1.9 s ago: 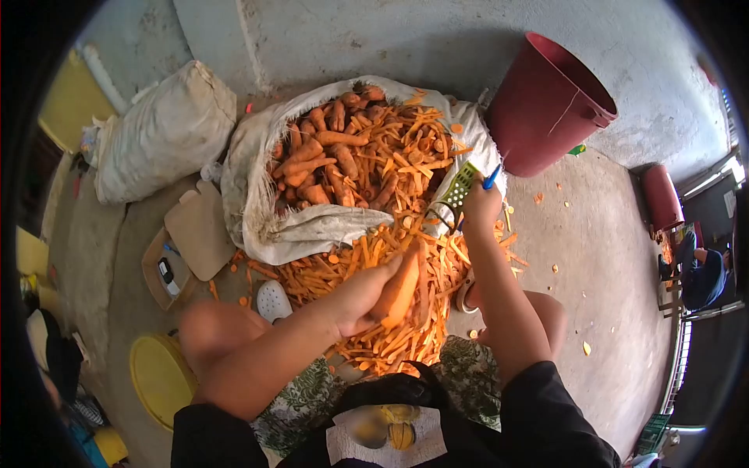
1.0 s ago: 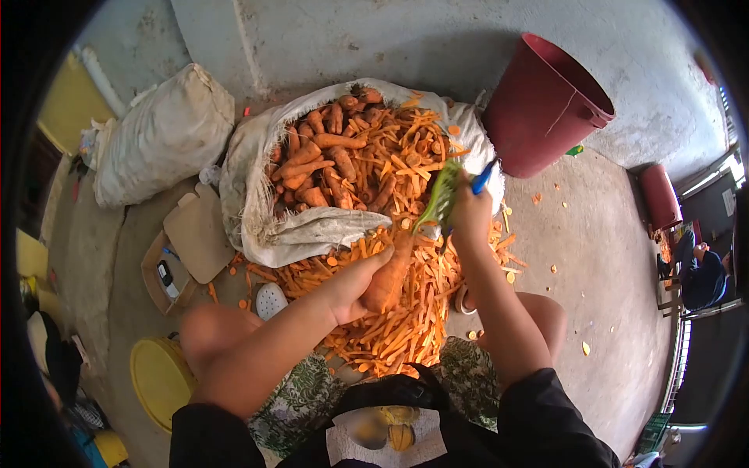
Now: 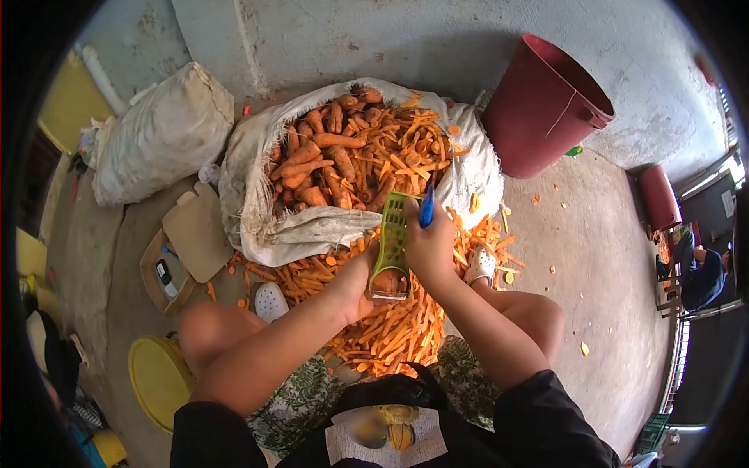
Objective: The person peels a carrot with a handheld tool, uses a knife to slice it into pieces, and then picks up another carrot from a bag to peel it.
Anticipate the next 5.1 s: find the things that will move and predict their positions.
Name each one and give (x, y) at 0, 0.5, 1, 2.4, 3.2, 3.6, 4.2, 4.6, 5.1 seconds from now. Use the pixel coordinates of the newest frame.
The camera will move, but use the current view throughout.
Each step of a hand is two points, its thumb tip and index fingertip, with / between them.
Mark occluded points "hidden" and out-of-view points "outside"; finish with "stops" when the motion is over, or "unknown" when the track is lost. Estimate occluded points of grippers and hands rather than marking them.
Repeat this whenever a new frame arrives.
green peeler-grater: (393, 240) (456, 194) (410, 270) (392, 276) (399, 274) (414, 250) (488, 206) (629, 131) (527, 208)
blue-handled knife: (428, 201) (498, 168) (386, 224) (378, 214) (382, 230) (419, 212) (494, 173) (675, 140) (562, 171)
medium carrot: (389, 278) (392, 260) (359, 231) (364, 239) (361, 230) (370, 250) (506, 143) (588, 79) hidden
left hand: (385, 241)/(406, 251) (395, 253)/(403, 262) (363, 248)/(354, 229) (368, 261)/(360, 231) (360, 251)/(354, 226) (372, 269)/(369, 242) (357, 281)/(358, 238) (347, 284)/(348, 251) (328, 260)/(322, 254)
right hand: (409, 200)/(411, 216) (478, 162)/(468, 178) (398, 239)/(407, 236) (389, 236)/(388, 228) (394, 243)/(398, 236) (413, 225)/(418, 238) (476, 202)/(465, 196) (650, 115)/(639, 104) (536, 174)/(527, 182)

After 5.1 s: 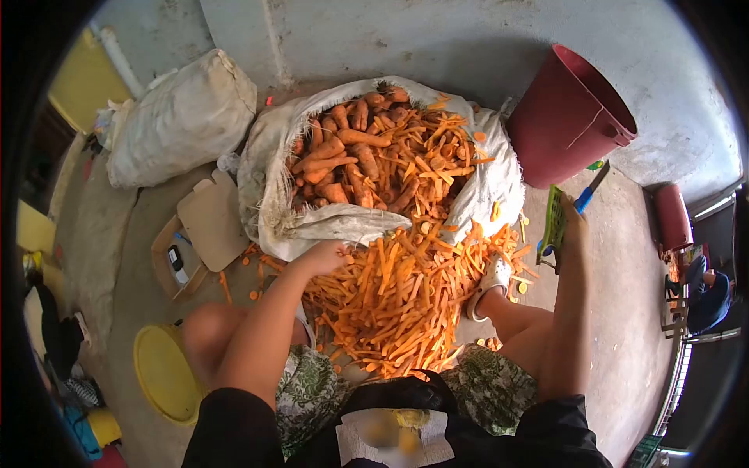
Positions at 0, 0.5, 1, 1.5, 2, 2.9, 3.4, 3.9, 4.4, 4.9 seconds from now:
green peeler-grater: (552, 225) (500, 226) (497, 225) (502, 222) (470, 243) (468, 229) (438, 231) (442, 238) (487, 210) (436, 240)
blue-handled knife: (590, 191) (510, 197) (506, 201) (508, 194) (487, 206) (532, 192) (484, 196) (503, 202) (525, 199) (491, 205)
long carrot: hidden hidden hidden (327, 158) (441, 197) (419, 257) (423, 277) (421, 282) (448, 298) (422, 283)
left hand: (349, 260)/(343, 253) (314, 213)/(311, 209) (319, 205)/(318, 194) (311, 149)/(311, 154) (417, 171)/(421, 173) (408, 233)/(428, 256) (419, 238)/(437, 260) (413, 248)/(437, 270) (437, 278)/(453, 304) (421, 253)/(437, 271)
right hand: (564, 192)/(555, 199) (504, 195)/(512, 205) (499, 203)/(504, 205) (505, 199)/(509, 200) (474, 215)/(471, 218) (498, 192)/(483, 209) (465, 194)/(460, 213) (472, 200)/(461, 217) (513, 193)/(500, 201) (464, 205)/(455, 216)

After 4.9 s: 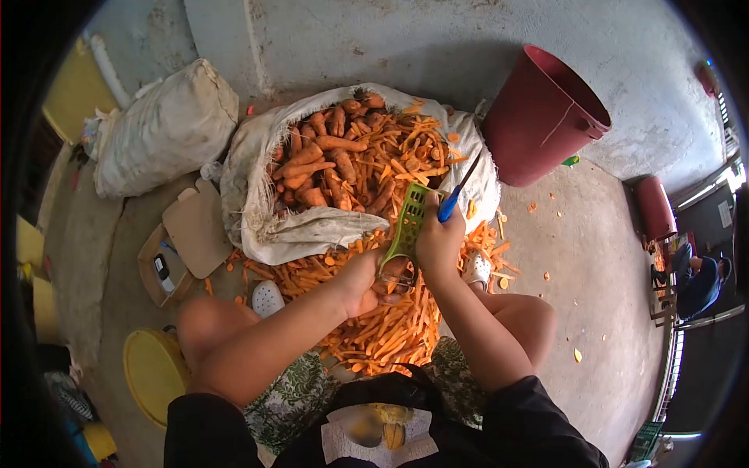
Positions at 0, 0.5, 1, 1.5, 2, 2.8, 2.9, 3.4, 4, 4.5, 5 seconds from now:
green peeler-grater: (406, 228) (461, 203) (404, 233) (406, 233) (421, 221) (405, 228) (395, 239) (458, 199) (468, 194) (400, 236) (419, 220)
blue-handled knife: (456, 193) (501, 191) (451, 197) (454, 196) (474, 192) (456, 191) (441, 199) (508, 182) (507, 186) (445, 198) (474, 188)
long carrot: (394, 269) (406, 274) (392, 273) (395, 271) (387, 269) (384, 281) (389, 278) (395, 272) (414, 291) (391, 274) (387, 271)
left hand: (392, 241)/(408, 257) (400, 253)/(414, 268) (389, 239)/(407, 254) (390, 237)/(409, 253) (380, 245)/(397, 267) (390, 253)/(402, 267) (389, 252)/(401, 263) (397, 251)/(413, 273) (407, 264)/(422, 285) (383, 240)/(403, 247) (390, 243)/(407, 257)
right hand: (430, 194)/(423, 205) (488, 182)/(477, 192) (425, 201)/(421, 214) (429, 199)/(423, 216) (444, 192)/(435, 205) (424, 194)/(418, 209) (414, 201)/(414, 217) (485, 178)/(471, 188) (495, 175)/(483, 183) (421, 198)/(419, 212) (444, 189)/(436, 201)

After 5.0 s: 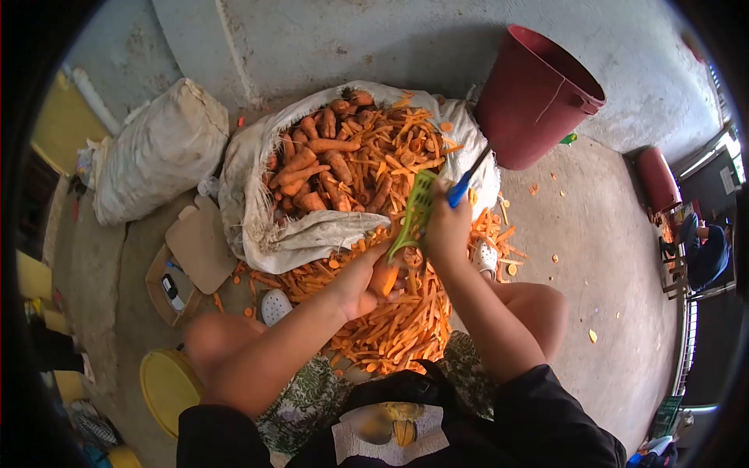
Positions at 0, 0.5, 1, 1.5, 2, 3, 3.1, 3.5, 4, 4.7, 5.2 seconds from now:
green peeler-grater: (413, 216) (446, 193) (398, 228) (401, 226) (401, 226) (419, 272) (415, 274) (414, 274) (385, 274) (399, 273) (404, 263)
blue-handled knife: (467, 178) (490, 176) (448, 187) (448, 191) (455, 184) (400, 224) (395, 225) (405, 225) (395, 209) (372, 226) (391, 215)
long carrot: (385, 271) (406, 276) (384, 272) (388, 276) (379, 268) (369, 234) (366, 235) (369, 250) (363, 222) (356, 221) (363, 215)
left hand: (386, 243)/(405, 256) (398, 255)/(416, 278) (382, 238)/(399, 246) (382, 246)/(404, 250) (374, 238)/(396, 249) (380, 248)/(372, 228) (376, 245)/(372, 227) (375, 256)/(369, 234) (379, 232)/(370, 217) (370, 244)/(364, 241) (367, 249)/(359, 240)
right hand: (436, 182)/(428, 195) (475, 169)/(464, 183) (418, 189)/(412, 199) (426, 189)/(420, 200) (423, 186)/(415, 201) (408, 239)/(418, 239) (403, 242)/(413, 244) (395, 244)/(400, 248) (373, 238)/(366, 241) (392, 242)/(405, 238) (405, 231)/(414, 224)

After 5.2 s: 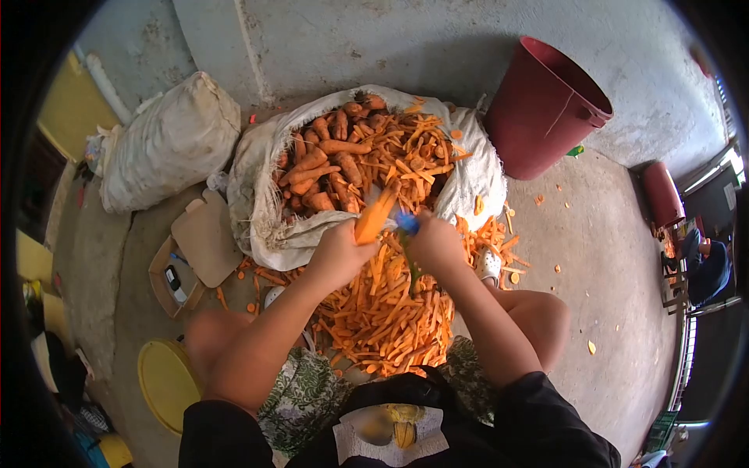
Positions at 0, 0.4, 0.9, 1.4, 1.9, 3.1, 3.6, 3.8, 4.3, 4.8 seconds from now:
green peeler-grater: (412, 264) (412, 261) (408, 273) (417, 263) (402, 281) (451, 260) (458, 255) (461, 253) (470, 256) (467, 247)
blue-handled knife: (401, 218) (402, 210) (391, 232) (417, 225) (414, 218) (429, 235) (435, 231) (440, 230) (452, 238) (446, 224)
long carrot: (376, 215) (364, 230) (370, 230) (378, 261) (369, 260) hidden hidden hidden hidden hidden
large thick carrot: (320, 201) (320, 201) (320, 201) (320, 201) (320, 201) (320, 201) (320, 201) (320, 201) (314, 191) (287, 199)
left hand: (379, 248)/(371, 239) (380, 249)/(372, 223) (373, 245)/(369, 230) (373, 271)/(369, 250) (352, 280)/(352, 257) (347, 255)/(342, 251) (313, 237)/(312, 240) (314, 208)/(315, 206) (328, 206)/(330, 203) (293, 202)/(276, 196)
right hand: (415, 234)/(424, 227) (412, 230)/(414, 233) (404, 244)/(410, 244) (411, 234)/(419, 243) (389, 242)/(382, 248) (443, 242)/(442, 234) (444, 239)/(450, 239) (450, 238)/(454, 238) (462, 242)/(466, 243) (458, 231)/(461, 231)

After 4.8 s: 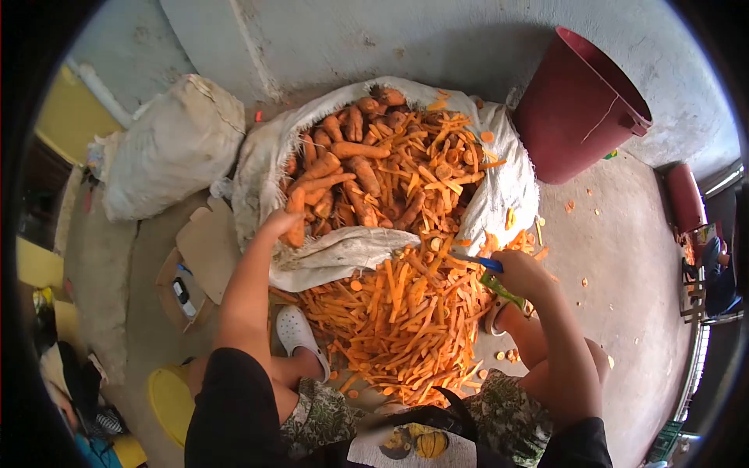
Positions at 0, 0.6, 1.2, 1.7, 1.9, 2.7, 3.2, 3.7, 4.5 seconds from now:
green peeler-grater: (503, 290) (487, 253) (486, 267) (447, 305) (445, 305) (437, 299) (511, 224) (440, 302) (440, 295)
blue-handled knife: (481, 261) (547, 199) (555, 216) (512, 236) (510, 241) (487, 248) (558, 206) (485, 252) (486, 243)
large thick carrot: (295, 216) (419, 307) (418, 347) (419, 324) (417, 319) (423, 326) (438, 337) (423, 326) (428, 325)
left hand: (301, 221)/(282, 213) (406, 274)/(438, 270) (397, 312)/(448, 319) (410, 293)/(445, 296) (405, 286)/(446, 287) (415, 289)/(447, 299) (426, 301)/(456, 322) (415, 282)/(442, 290) (414, 283)/(443, 291)
right hand: (495, 271)/(497, 270) (509, 206)/(506, 236) (512, 222)/(503, 243) (473, 246)/(470, 277) (473, 250)/(468, 275) (465, 247)/(454, 262) (543, 200)/(530, 207) (460, 253)/(455, 270) (465, 249)/(460, 262)

